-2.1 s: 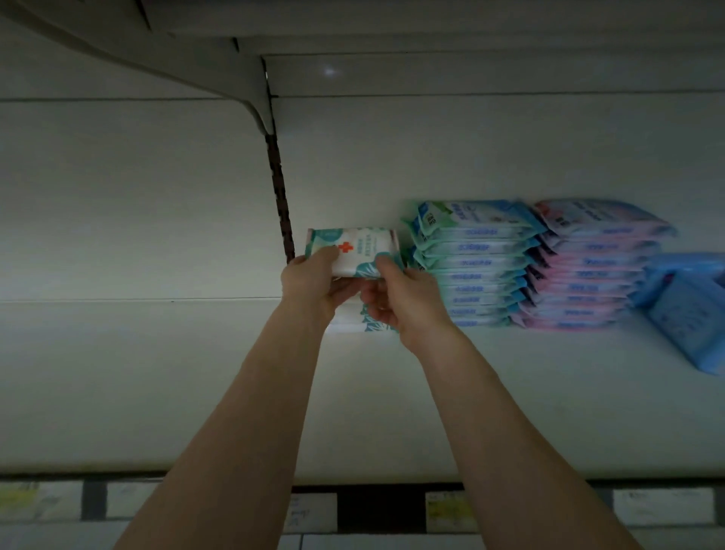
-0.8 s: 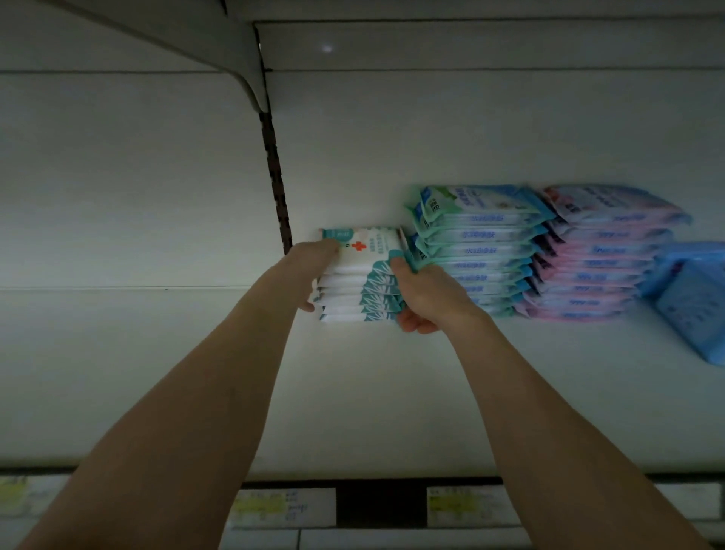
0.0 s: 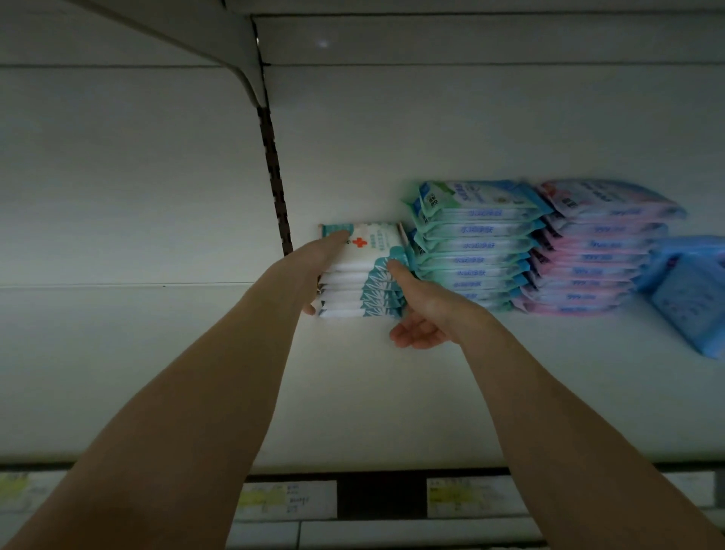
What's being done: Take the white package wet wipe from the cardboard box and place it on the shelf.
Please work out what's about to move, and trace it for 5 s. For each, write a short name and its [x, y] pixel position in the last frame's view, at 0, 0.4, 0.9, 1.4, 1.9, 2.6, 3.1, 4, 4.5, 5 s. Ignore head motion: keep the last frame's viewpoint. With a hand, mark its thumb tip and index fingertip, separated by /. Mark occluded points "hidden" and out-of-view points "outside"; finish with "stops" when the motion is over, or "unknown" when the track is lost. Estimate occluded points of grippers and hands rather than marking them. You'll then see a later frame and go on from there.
white and teal wet wipe pack: [364, 246] [361, 246] [356, 247] [363, 245] [364, 245] [362, 245] [360, 247] [344, 258] stops
left hand: [353, 233]/[327, 264] [355, 239]/[344, 277] [354, 234]/[329, 267] [356, 277]/[319, 216] [351, 277]/[334, 231] [341, 274]/[328, 231] [337, 272]/[322, 238] outside unknown
right hand: [390, 259]/[396, 306] [386, 255]/[376, 300] [374, 262]/[375, 305] [381, 288]/[382, 295] [383, 289]/[391, 299] [394, 246]/[390, 231] [395, 254]/[396, 249] outside unknown

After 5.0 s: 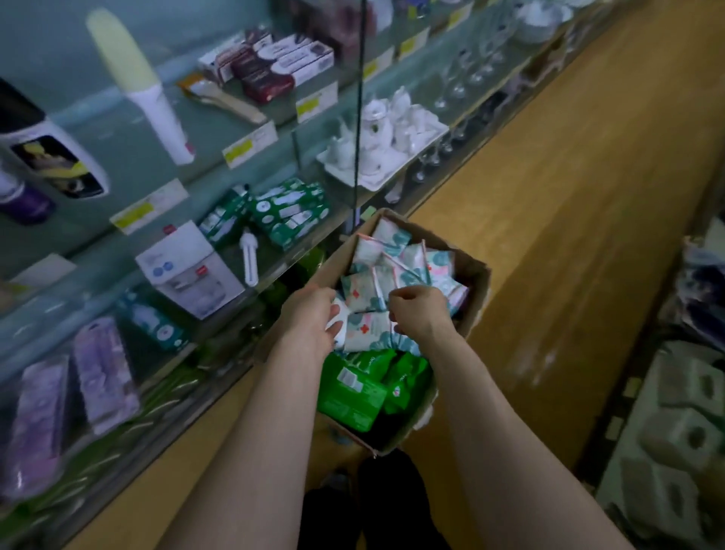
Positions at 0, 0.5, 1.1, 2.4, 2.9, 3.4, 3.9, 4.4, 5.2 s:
white and teal wet wipe pack: [369, 331] [369, 329] [369, 319] [475, 285] outside hidden hidden hidden hidden
white and teal wet wipe pack: hidden hidden hidden [399, 292] outside hidden hidden hidden hidden
left hand: [329, 295]/[327, 289] [337, 309]/[334, 308] [357, 305]/[355, 313] [388, 298]/[385, 290] outside unknown
right hand: [392, 297]/[385, 303] [386, 325]/[389, 328] [379, 312]/[377, 326] [501, 301]/[490, 299] outside unknown

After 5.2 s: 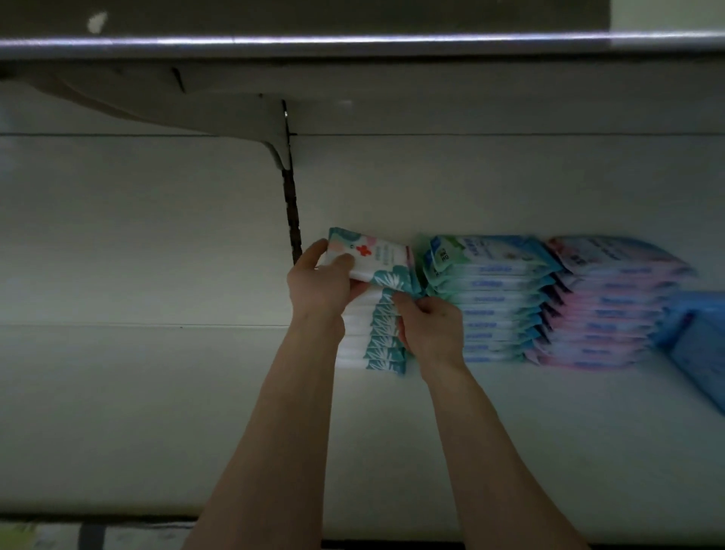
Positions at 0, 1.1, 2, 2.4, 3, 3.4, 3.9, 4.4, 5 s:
white and teal wet wipe pack: [372, 260] [377, 271] [376, 272] [370, 274] [362, 278] stops
left hand: [351, 261]/[327, 245] [346, 299]/[327, 260] [335, 295]/[344, 255] [335, 291]/[327, 253] [141, 486]/[97, 450] unknown
right hand: [395, 292]/[404, 321] [407, 311]/[397, 324] [405, 280]/[404, 311] [403, 275]/[402, 298] [222, 426]/[218, 442] unknown

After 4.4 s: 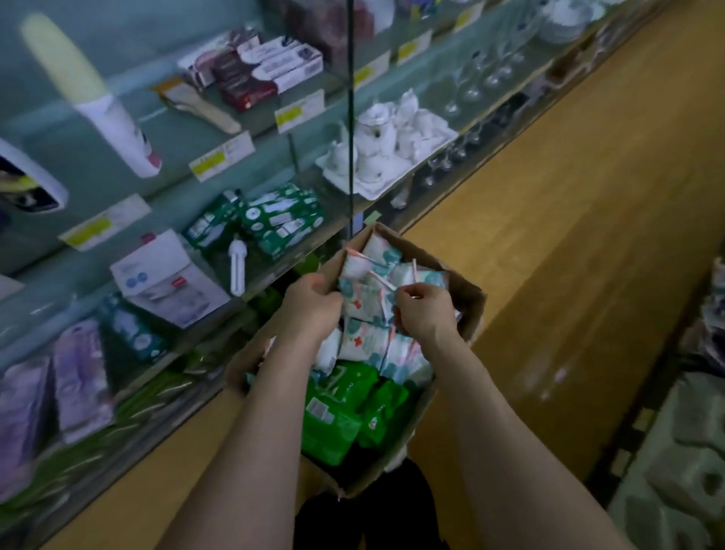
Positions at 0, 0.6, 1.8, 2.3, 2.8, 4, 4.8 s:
white and teal wet wipe pack: [364, 301] [352, 295] [381, 273] [591, 307] hidden hidden hidden
white and teal wet wipe pack: hidden hidden [320, 303] [465, 289] hidden hidden hidden
left hand: [337, 293]/[337, 283] [341, 313]/[330, 309] [316, 299]/[296, 303] [456, 283]/[442, 265] outside unknown
right hand: [396, 290]/[390, 302] [367, 300]/[372, 283] [382, 268]/[387, 278] [584, 326]/[585, 321] unknown

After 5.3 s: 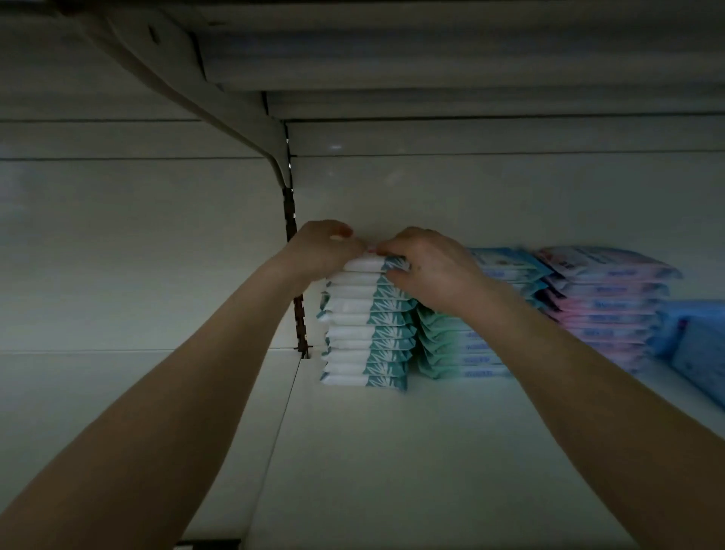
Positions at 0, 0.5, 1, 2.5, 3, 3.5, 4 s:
left hand: [369, 241]/[362, 233] [346, 297]/[353, 240] [341, 328]/[342, 285] [88, 449]/[22, 378] unknown
right hand: [383, 269]/[368, 244] [389, 296]/[362, 242] [401, 289]/[363, 238] [178, 422]/[162, 412] unknown

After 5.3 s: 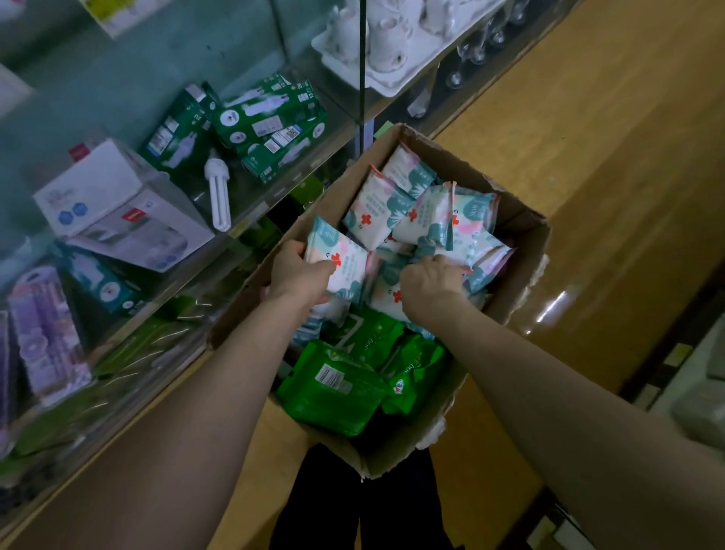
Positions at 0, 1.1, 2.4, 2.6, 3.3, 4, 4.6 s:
white and teal wet wipe pack: [336, 261] [489, 204] hidden hidden hidden hidden hidden
white and teal wet wipe pack: [394, 293] [646, 228] hidden hidden hidden hidden hidden
left hand: [331, 260]/[314, 248] [470, 185]/[466, 171] unknown
right hand: [419, 291]/[419, 276] [684, 211]/[662, 216] unknown

